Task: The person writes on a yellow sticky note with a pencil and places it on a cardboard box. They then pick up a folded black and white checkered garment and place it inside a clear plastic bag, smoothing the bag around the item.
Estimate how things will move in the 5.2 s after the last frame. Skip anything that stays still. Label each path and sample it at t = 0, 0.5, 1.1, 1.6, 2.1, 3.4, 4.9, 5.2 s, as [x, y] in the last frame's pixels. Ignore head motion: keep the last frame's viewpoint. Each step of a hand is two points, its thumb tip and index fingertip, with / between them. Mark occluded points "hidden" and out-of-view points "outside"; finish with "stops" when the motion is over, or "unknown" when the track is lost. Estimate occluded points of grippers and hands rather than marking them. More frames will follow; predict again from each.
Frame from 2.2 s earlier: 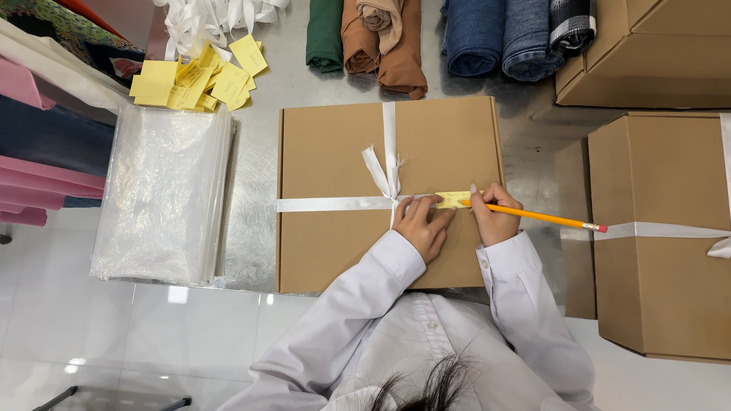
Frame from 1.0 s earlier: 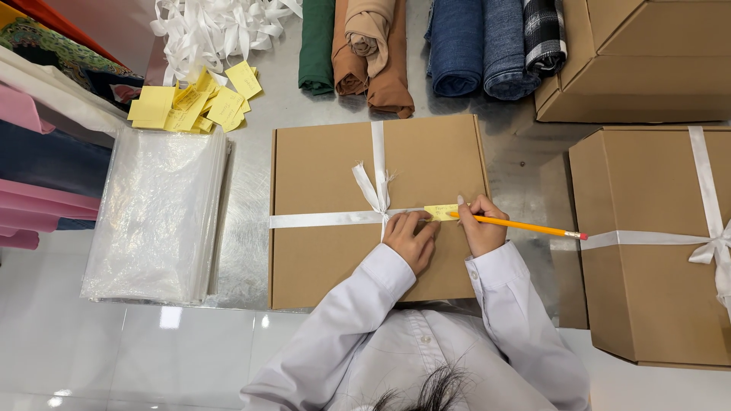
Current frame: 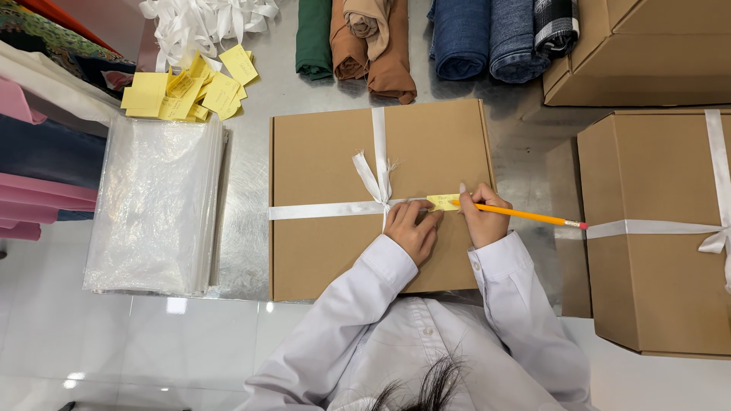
orange pencil: [519, 215] [517, 216] [522, 216] [533, 216] [529, 217] [532, 218] [203, 186] [186, 137]
left hand: [434, 223]/[439, 216] [434, 222]/[440, 215] [434, 223]/[440, 216] [434, 224]/[440, 216] [434, 223]/[439, 216] [433, 223]/[440, 216] [229, 205]/[244, 213] [212, 163]/[216, 172]
right hand: [465, 193]/[470, 208] [465, 194]/[471, 209] [469, 194]/[473, 210] [479, 195]/[483, 208] [477, 192]/[481, 208] [482, 194]/[484, 208] [297, 196]/[299, 154] [295, 179]/[296, 153]

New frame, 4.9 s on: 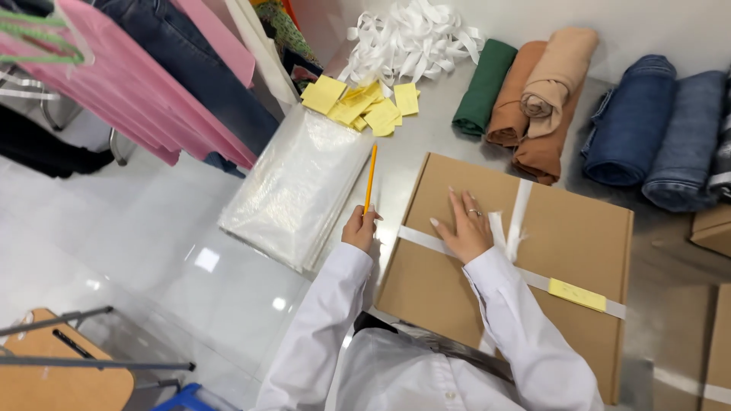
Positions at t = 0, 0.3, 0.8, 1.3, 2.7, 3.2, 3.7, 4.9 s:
orange pencil: [370, 186] [368, 148] [401, 149] [402, 147] [411, 152] stops
left hand: [373, 208]/[378, 219] [365, 167]/[362, 175] [386, 166]/[380, 165] [406, 173]/[396, 171] [556, 304]/[558, 282] [556, 310]/[555, 284] [555, 308]/[556, 289] [420, 265]/[397, 267]
right hand: [433, 224]/[449, 191] [436, 210]/[445, 189] [440, 206]/[444, 190] [448, 217]/[452, 193] [583, 301]/[610, 296] [590, 304]/[602, 304] [594, 308]/[605, 305] [596, 327]/[588, 319]

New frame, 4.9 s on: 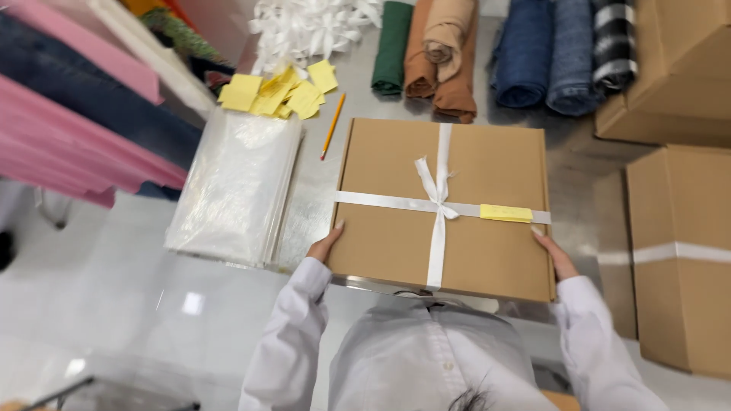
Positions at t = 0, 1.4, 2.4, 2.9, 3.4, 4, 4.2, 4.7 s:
cardboard box with white ribbon and yellow note: [442, 207] outside outside outside outside hidden hidden hidden
left hand: [360, 219]/[347, 232] [689, 187]/[672, 188] outside/[688, 204] [612, 184]/[611, 178] [307, 171]/[322, 166] [213, 198]/[227, 196] [209, 194]/[222, 191] [219, 179]/[233, 177]
right hand: [529, 230]/[525, 227] outside outside outside [522, 191]/[529, 182] [324, 186]/[331, 183] [309, 164]/[320, 164] [312, 135]/[329, 138]

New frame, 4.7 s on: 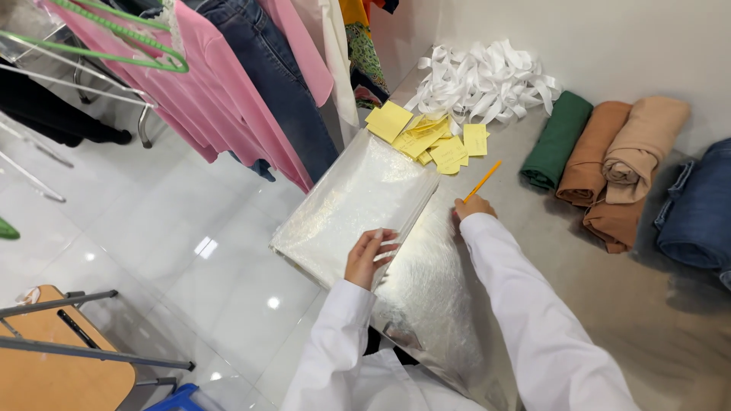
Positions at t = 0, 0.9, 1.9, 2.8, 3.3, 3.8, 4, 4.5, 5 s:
orange pencil: [480, 185] [473, 159] stops
clear plastic bag: [358, 208] [363, 212] [404, 237] [477, 284] [447, 271] [442, 281] [439, 287] [432, 275] [449, 280]
left hand: [379, 231]/[389, 231] [406, 240]/[396, 223] [447, 241]/[444, 244] [399, 225]/[379, 209] [359, 221]/[353, 218] [348, 248]/[342, 234] [388, 268]/[387, 259] [483, 318]/[471, 306] [509, 296]/[505, 298]
right hand: [457, 201]/[468, 208] [471, 221]/[474, 220] [494, 244]/[465, 233] [551, 283]/[537, 275] [507, 253]/[500, 238] [482, 284]/[484, 278] [499, 297]/[496, 291] [497, 320]/[491, 304] [602, 333]/[598, 317]

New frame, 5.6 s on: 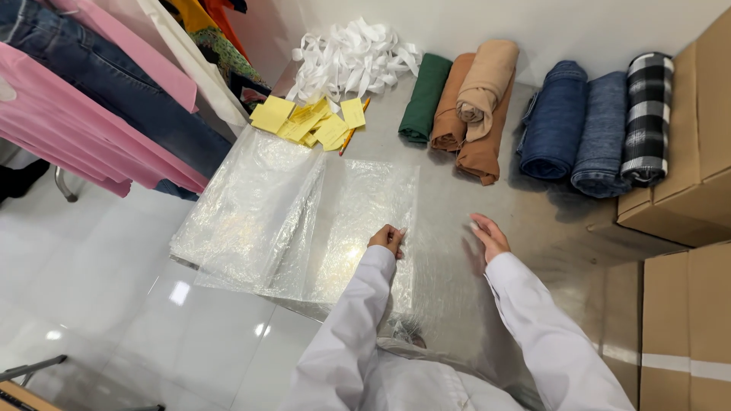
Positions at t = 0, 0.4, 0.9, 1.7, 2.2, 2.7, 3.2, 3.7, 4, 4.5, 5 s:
black and white checkered garment: [648, 119] [648, 119] [648, 119] [641, 114] [556, 192] [457, 225] [430, 240] [462, 254] [470, 238] [451, 233] [467, 226]
left hand: [405, 230]/[402, 238] [404, 228]/[396, 241] [409, 213]/[398, 233] [419, 209]/[402, 231] [449, 226]/[433, 231] [396, 217]/[438, 227] [450, 240]/[400, 222] [473, 234]/[442, 218] [484, 256]/[446, 219] [434, 231]/[429, 241] [414, 238]/[402, 229]
right hand: [472, 225]/[474, 211] [454, 224]/[456, 212] [514, 215]/[519, 208] [618, 147]/[655, 109] [567, 217]/[588, 195] [488, 253]/[475, 243] [435, 289]/[450, 245] [459, 222]/[458, 211] [472, 196]/[462, 192] [458, 217]/[450, 218] [484, 209]/[476, 203]

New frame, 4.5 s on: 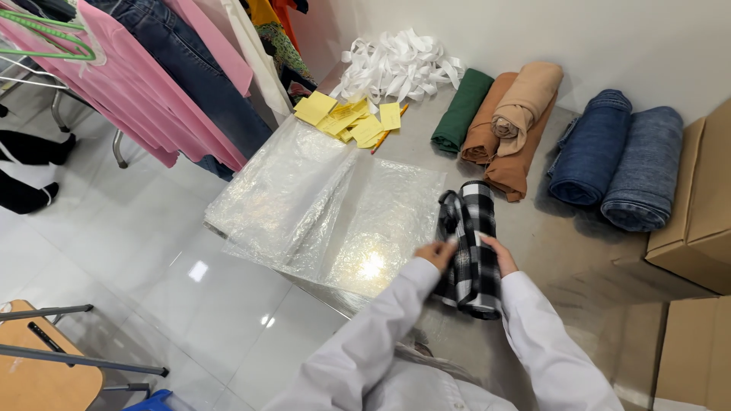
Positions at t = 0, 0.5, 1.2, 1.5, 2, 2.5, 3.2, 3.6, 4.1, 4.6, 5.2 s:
clear plastic bag: [385, 226] [387, 229] [387, 235] [387, 239] [384, 242] [382, 237] [375, 241] [357, 235] [359, 231] [379, 236] [379, 233]
black and white checkered garment: [473, 249] [490, 246] [494, 268] [485, 276] [478, 284] [436, 257] [428, 263] [423, 271] [459, 274] [473, 288] [443, 253]
left hand: [457, 241]/[450, 251] [435, 247]/[424, 237] [436, 259]/[428, 245] [431, 252]/[425, 248] [428, 246]/[420, 247] [426, 257]/[420, 251] [397, 239]/[394, 246] [370, 239]/[368, 240] [375, 238]/[374, 240] [411, 248]/[408, 249] [419, 273]/[411, 260]
right hand: [482, 233]/[474, 233] [510, 229]/[503, 223] [481, 264]/[516, 246] [469, 273]/[506, 250] [478, 286]/[490, 244] [444, 253]/[440, 242] [427, 260]/[433, 248] [420, 268]/[434, 247] [464, 269]/[460, 243] [464, 279]/[458, 255] [441, 248]/[443, 236]

